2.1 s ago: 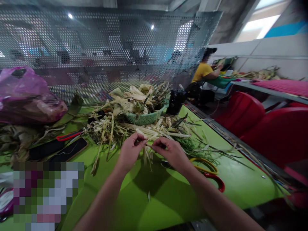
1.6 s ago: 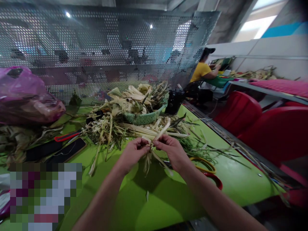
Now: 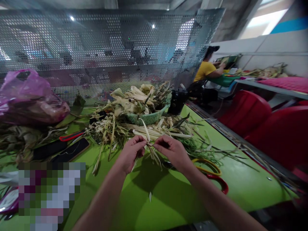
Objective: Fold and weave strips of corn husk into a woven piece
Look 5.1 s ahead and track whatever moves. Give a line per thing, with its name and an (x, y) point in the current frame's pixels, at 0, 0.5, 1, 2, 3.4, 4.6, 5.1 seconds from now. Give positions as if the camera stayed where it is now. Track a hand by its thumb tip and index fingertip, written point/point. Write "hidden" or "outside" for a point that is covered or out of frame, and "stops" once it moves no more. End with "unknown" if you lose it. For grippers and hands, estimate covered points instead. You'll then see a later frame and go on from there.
woven corn husk strips: (149, 144) (149, 144) (148, 144) (149, 141) (138, 144) (150, 143) (146, 144)
left hand: (149, 142)/(147, 143) (154, 147)/(153, 141) (151, 142)/(147, 144) (149, 140)/(149, 143) (144, 136)/(142, 136) (156, 144)/(156, 142) (151, 143)/(148, 142)
right hand: (155, 145)/(156, 146) (154, 144)/(154, 143) (155, 144)/(157, 148) (158, 140)/(159, 137) (146, 159)/(138, 157) (157, 143)/(158, 144) (154, 150)/(153, 146)

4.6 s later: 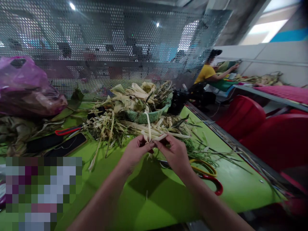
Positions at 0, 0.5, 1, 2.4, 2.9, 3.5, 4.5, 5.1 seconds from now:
left hand: (156, 142)/(156, 141) (151, 142)/(148, 140) (156, 147)/(158, 149) (153, 148)/(153, 152) (148, 138)/(150, 149) (150, 140)/(148, 151) (149, 143)/(148, 151) (147, 150)/(149, 144)
right hand: (156, 141)/(157, 143) (154, 148)/(153, 144) (157, 142)/(155, 142) (153, 147)/(149, 145) (157, 142)/(156, 143) (155, 143)/(154, 145) (152, 147)/(151, 146) (155, 145)/(153, 144)

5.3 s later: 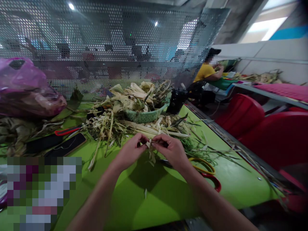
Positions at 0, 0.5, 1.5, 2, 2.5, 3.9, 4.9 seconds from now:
left hand: (147, 145)/(149, 143) (149, 144)/(148, 144) (147, 143)/(145, 143) (151, 143)/(150, 142) (148, 144)/(147, 144) (141, 140)/(141, 139) (148, 143)/(154, 144)
right hand: (154, 144)/(153, 143) (155, 145)/(152, 145) (154, 145)/(152, 147) (154, 142)/(153, 143) (154, 145)/(151, 137) (156, 144)/(153, 140) (157, 140)/(156, 136)

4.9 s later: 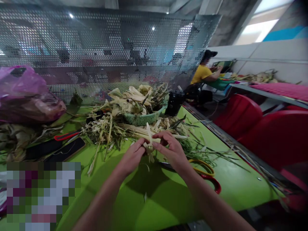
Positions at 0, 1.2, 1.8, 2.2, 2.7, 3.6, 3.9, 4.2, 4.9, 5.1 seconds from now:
woven corn husk strips: (150, 146) (151, 146) (149, 141) (144, 140) (152, 145) (151, 150) (148, 142) (144, 140) (145, 140) (142, 139)
left hand: (147, 147)/(153, 147) (149, 148)/(152, 142) (149, 143)/(148, 143) (142, 137)/(140, 141) (156, 149)/(157, 148) (159, 161)/(161, 162) (148, 142)/(153, 144) (143, 138)/(146, 134) (148, 142)/(147, 138) (144, 139)/(142, 135)
right hand: (155, 143)/(154, 139) (162, 136)/(164, 135) (153, 143)/(156, 148) (155, 142)/(159, 147) (157, 140)/(158, 142) (151, 146)/(153, 150) (155, 142)/(155, 132) (149, 148)/(148, 148) (149, 151)/(151, 154) (148, 158)/(147, 159)

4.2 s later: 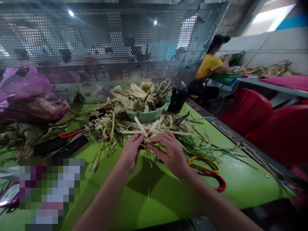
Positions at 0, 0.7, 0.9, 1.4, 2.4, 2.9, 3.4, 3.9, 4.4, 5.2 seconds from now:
woven corn husk strips: (146, 137) (148, 137) (145, 135) (150, 138) (154, 143) (153, 145) (154, 148) (154, 145) (156, 144) (148, 137)
left hand: (145, 135)/(149, 131) (150, 139)/(150, 134) (146, 136)/(144, 132) (151, 141)/(151, 138) (158, 145)/(161, 142) (156, 146)/(158, 149) (159, 154)/(160, 158) (159, 148)/(164, 151) (158, 144)/(157, 154) (150, 139)/(152, 135)
right hand: (151, 145)/(150, 145) (152, 147)/(153, 151) (151, 154)/(149, 156) (157, 136)/(156, 136) (156, 140)/(159, 142) (157, 139)/(162, 137) (154, 142)/(155, 145) (158, 136)/(158, 133) (156, 137)/(160, 142) (151, 145)/(155, 147)

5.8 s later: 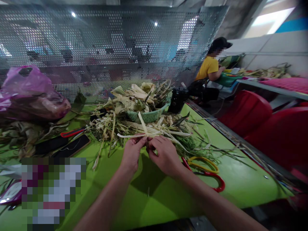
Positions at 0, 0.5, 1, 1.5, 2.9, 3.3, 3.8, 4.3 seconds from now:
woven corn husk strips: (147, 137) (149, 139) (150, 141) (155, 144) (147, 138) (147, 138) (152, 138) (153, 142)
left hand: (149, 138)/(149, 135) (149, 137)/(150, 139) (149, 138)/(148, 140) (159, 145)/(162, 145) (147, 137)/(146, 138) (147, 136)/(146, 137) (152, 138)/(152, 140) (155, 145)/(153, 145)
right hand: (149, 148)/(151, 151) (155, 140)/(153, 139) (155, 140)/(156, 142) (155, 140)/(155, 138) (151, 143)/(153, 146) (153, 141)/(155, 144) (153, 140)/(153, 138) (154, 141)/(156, 140)

